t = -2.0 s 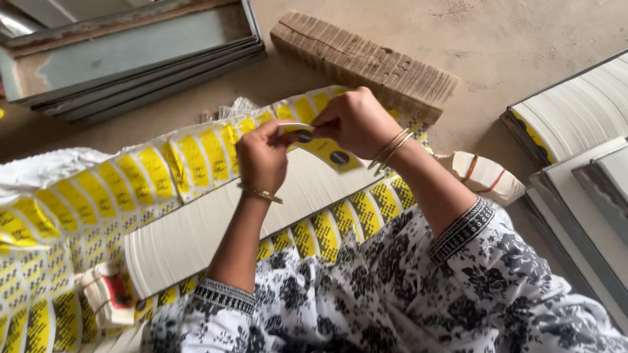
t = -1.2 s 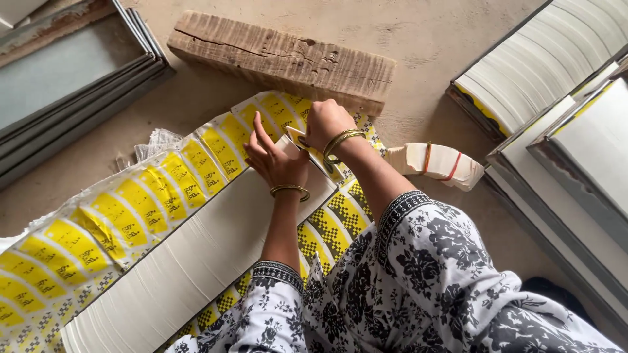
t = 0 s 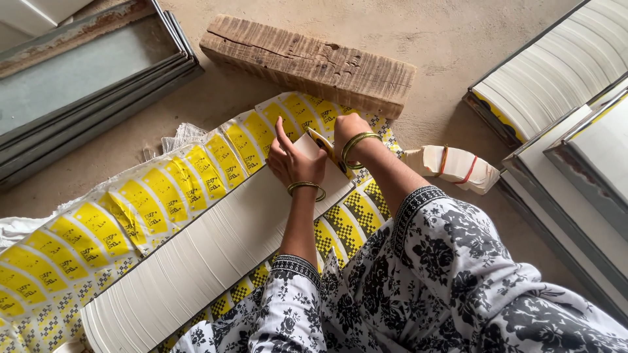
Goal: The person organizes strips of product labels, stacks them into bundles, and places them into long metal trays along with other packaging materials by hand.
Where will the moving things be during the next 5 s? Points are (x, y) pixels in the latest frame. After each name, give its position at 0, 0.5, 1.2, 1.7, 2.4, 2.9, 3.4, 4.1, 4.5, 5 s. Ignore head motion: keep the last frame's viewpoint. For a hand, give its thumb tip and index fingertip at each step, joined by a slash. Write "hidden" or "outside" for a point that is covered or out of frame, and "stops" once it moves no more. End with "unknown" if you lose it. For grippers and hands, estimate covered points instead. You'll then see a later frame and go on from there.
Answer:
left hand: (321, 153)/(276, 119) (333, 141)/(273, 119) (320, 148)/(267, 119) (326, 202)/(308, 170) outside outside outside outside outside outside
right hand: (343, 153)/(346, 142) (329, 143)/(333, 136) (325, 150)/(340, 147) (323, 152)/(332, 154) (351, 118)/(354, 117) (338, 132)/(352, 133) (330, 146)/(342, 136) outside outside outside

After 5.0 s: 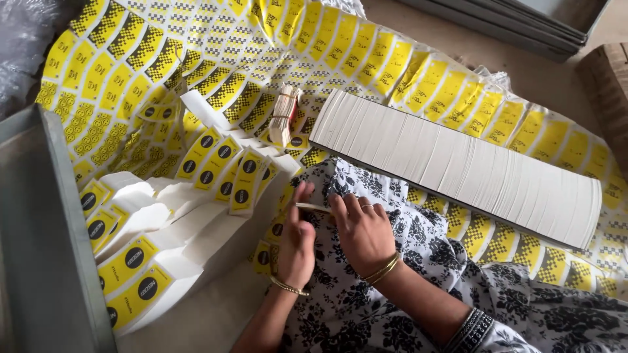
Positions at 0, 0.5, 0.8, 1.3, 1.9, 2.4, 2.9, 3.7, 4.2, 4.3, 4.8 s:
thin bunch of yellow labels with black logos: (319, 208) (423, 176) outside (615, 204) (605, 203) (610, 199) (598, 196) (592, 205) (591, 209) (593, 210) (605, 207)
left hand: (308, 220)/(299, 184) (399, 173)/(409, 166) (552, 151)/(560, 95) (617, 202)/(618, 137) (615, 199)/(610, 129) (602, 196)/(605, 126) (602, 194)/(602, 123) (619, 196)/(612, 128) (611, 199)/(608, 131) (612, 200)/(606, 132) (611, 197)/(611, 135)
right hand: (338, 217)/(337, 194) (438, 189)/(437, 180) outside outside (620, 195)/outside (621, 215)/outside (592, 224)/(607, 218) (607, 188)/(615, 192) (603, 193)/(616, 192) (610, 195)/(623, 202) (599, 230)/(624, 234)

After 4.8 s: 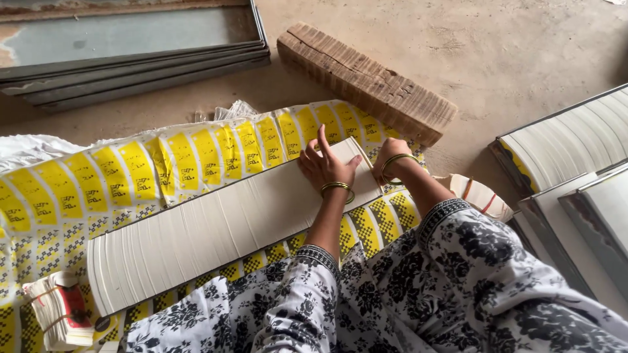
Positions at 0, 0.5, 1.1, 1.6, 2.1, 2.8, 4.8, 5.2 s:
rubber-banded bundle of red and white labels: (476, 198) (454, 191) (354, 202) (319, 233) (301, 251) (299, 240) (179, 231) (182, 228)
left hand: (359, 160)/(319, 126) (359, 158)/(322, 125) (324, 186)/(318, 161) (303, 229)/(247, 201) (297, 242)/(283, 216) (305, 238)/(268, 215) (182, 242)/(172, 217) (196, 232)/(177, 216)
right hand: (377, 179)/(391, 168) (443, 198)/(454, 153) (337, 170)/(349, 160) (312, 209)/(293, 212) (314, 194)/(301, 184) (312, 205)/(293, 209) (421, 128)/(430, 114) (422, 138)/(429, 110)

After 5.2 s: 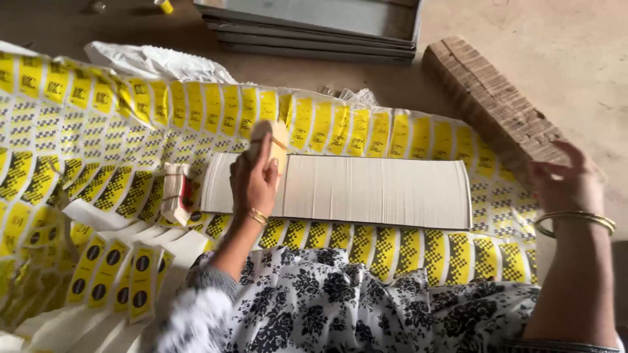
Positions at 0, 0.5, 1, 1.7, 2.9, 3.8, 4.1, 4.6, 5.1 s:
rubber-banded bundle of red and white labels: (271, 151) (309, 170) (340, 159) (383, 159) (470, 146) (492, 206) (501, 257) (498, 250) (498, 250)
left hand: (277, 165)/(269, 145) (308, 177)/(310, 155) (339, 177)/(340, 150) (384, 169)/(386, 143) (460, 153)/(471, 137) (471, 222)/(493, 205) (486, 255)/(497, 242) (208, 166)/(199, 174) (202, 159)/(206, 175)
right hand: (538, 168)/(563, 140) (536, 157)/(559, 136) (536, 154)/(551, 136) (555, 142)/(562, 129) outside outside (535, 142)/(531, 135) (450, 175)/(472, 170) (466, 181)/(478, 183)

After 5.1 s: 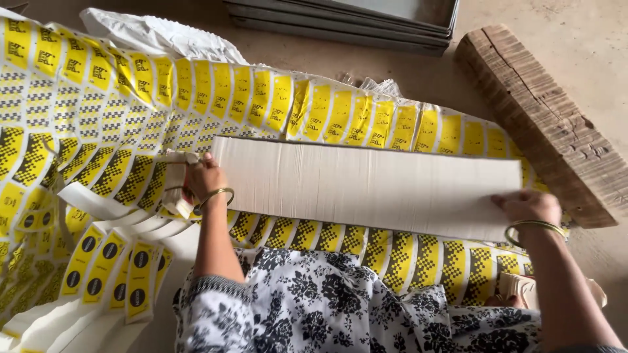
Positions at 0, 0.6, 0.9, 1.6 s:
long metal tray packed with white-edged labels: (365, 187) (395, 176) (392, 189) (388, 181)
left hand: (208, 150)/(211, 167) (231, 143)/(230, 141) (252, 141)/(238, 144) (242, 128)/(245, 123)
right hand: (495, 197)/(507, 200) (519, 187)/(552, 185) (515, 184)/(559, 178) (514, 158)/(525, 149)

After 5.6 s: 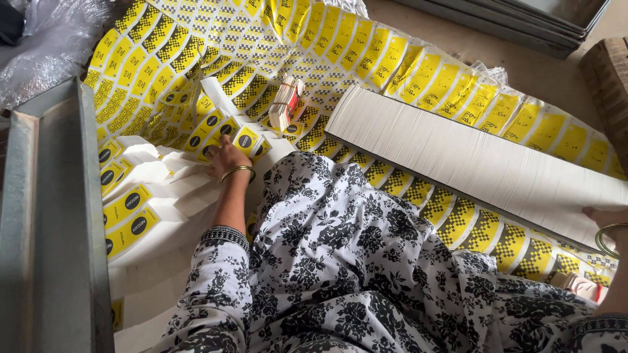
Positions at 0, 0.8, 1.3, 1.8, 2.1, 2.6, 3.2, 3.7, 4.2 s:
thin bunch of yellow labels with black logos: (238, 149) (243, 141) (241, 131) (232, 139) (292, 180) (281, 172) (317, 160) (627, 181) outside
left hand: (241, 159)/(227, 141) (237, 141)/(232, 138) (233, 134)/(228, 121) (221, 147)/(230, 134) (286, 177)/(291, 175) (237, 176)/(242, 149) (293, 153)/(306, 147) (511, 152)/(521, 107) outside

